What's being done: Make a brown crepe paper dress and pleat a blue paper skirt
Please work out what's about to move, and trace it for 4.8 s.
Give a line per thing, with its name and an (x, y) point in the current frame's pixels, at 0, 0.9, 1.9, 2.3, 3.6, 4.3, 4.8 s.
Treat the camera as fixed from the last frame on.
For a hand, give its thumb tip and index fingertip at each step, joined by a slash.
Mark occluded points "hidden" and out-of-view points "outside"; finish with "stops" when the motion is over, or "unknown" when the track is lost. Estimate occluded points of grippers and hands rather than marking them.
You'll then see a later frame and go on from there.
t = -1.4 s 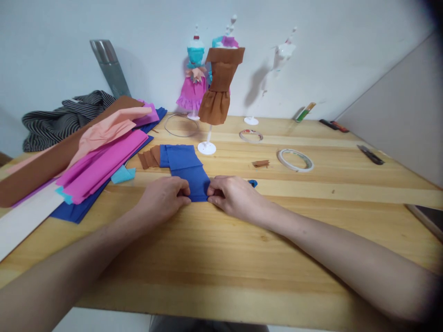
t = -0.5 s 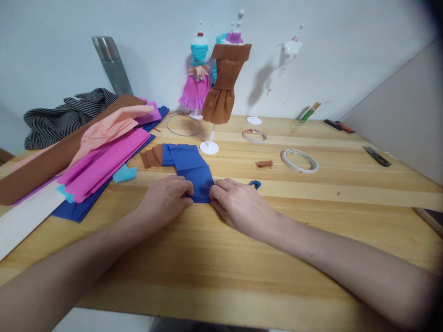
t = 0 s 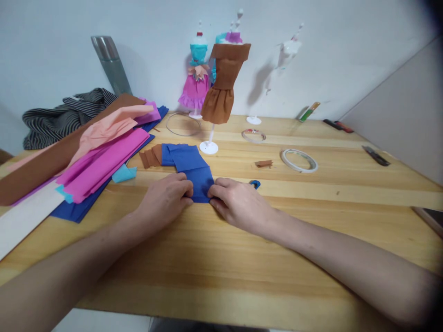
left hand: (187, 197)/(188, 200) (192, 199)/(198, 199) (195, 200)/(195, 203) (194, 200)/(193, 202) (190, 193)/(190, 198) (190, 193)/(189, 198) (191, 193)/(192, 195)

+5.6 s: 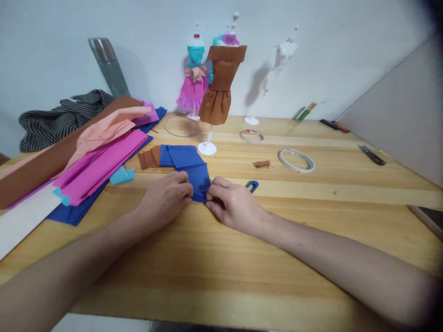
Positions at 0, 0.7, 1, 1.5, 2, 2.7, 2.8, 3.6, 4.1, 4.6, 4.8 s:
blue crepe paper strip: (198, 181) (198, 181) (198, 185) (195, 186) (197, 182) (200, 196) (201, 195) (198, 191) stops
left hand: (189, 195)/(187, 200) (193, 195)/(190, 197) (194, 191)/(186, 193) (191, 189)/(182, 194) (191, 193)/(187, 195) (192, 215)/(189, 226) (191, 215)/(189, 224) (191, 213)/(190, 218) (187, 213)/(190, 213) (188, 210)/(191, 209) (188, 210)/(191, 210)
right hand: (211, 201)/(209, 202) (217, 185)/(209, 181) (212, 194)/(207, 165) (212, 193)/(208, 169) (221, 189)/(207, 164) (218, 197)/(201, 201) (220, 196)/(202, 199) (207, 217)/(208, 216) (212, 213)/(213, 220) (213, 212)/(210, 210) (212, 212)/(210, 210)

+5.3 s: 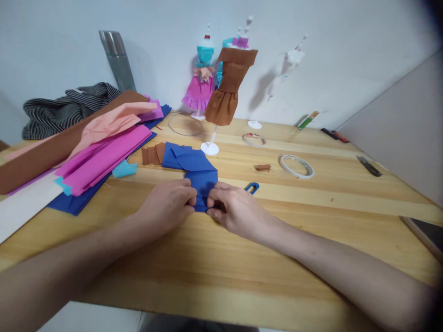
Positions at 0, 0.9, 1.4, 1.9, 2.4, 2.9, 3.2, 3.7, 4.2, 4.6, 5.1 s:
left hand: (188, 205)/(189, 210) (188, 205)/(190, 210) (189, 203)/(190, 206) (189, 202)/(192, 201) (188, 202)/(190, 206) (190, 202)/(194, 206) (189, 201)/(192, 207) (191, 200)/(192, 206) (190, 200)/(194, 205) (191, 201)/(193, 198) (189, 202)/(191, 201)

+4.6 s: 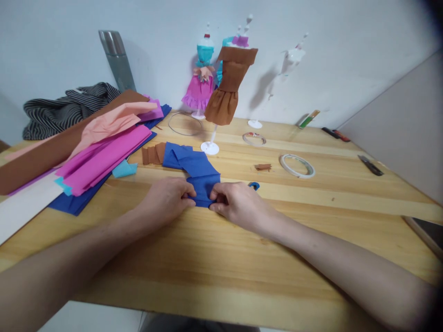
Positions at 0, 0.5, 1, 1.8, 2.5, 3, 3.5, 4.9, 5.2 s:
left hand: (191, 201)/(193, 198) (190, 202)/(191, 201) (192, 200)/(189, 208) (194, 199)/(196, 207) (194, 199)/(197, 206) (193, 199)/(196, 206) (189, 203)/(191, 205) (197, 205)/(194, 208) (197, 204)/(194, 209)

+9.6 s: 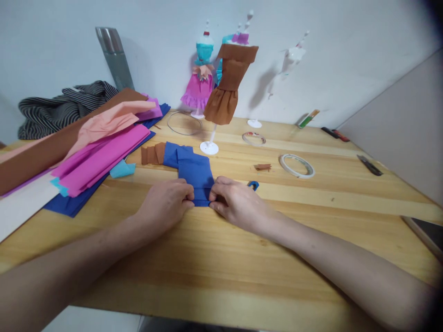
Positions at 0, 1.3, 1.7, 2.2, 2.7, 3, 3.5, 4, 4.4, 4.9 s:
left hand: (189, 201)/(189, 205) (198, 210)/(197, 201) (194, 204)/(190, 207) (188, 202)/(187, 205) (187, 201)/(187, 204) (188, 202)/(186, 207) (188, 181)/(188, 186) (196, 206)/(194, 207) (189, 201)/(188, 201) (186, 202)/(186, 201)

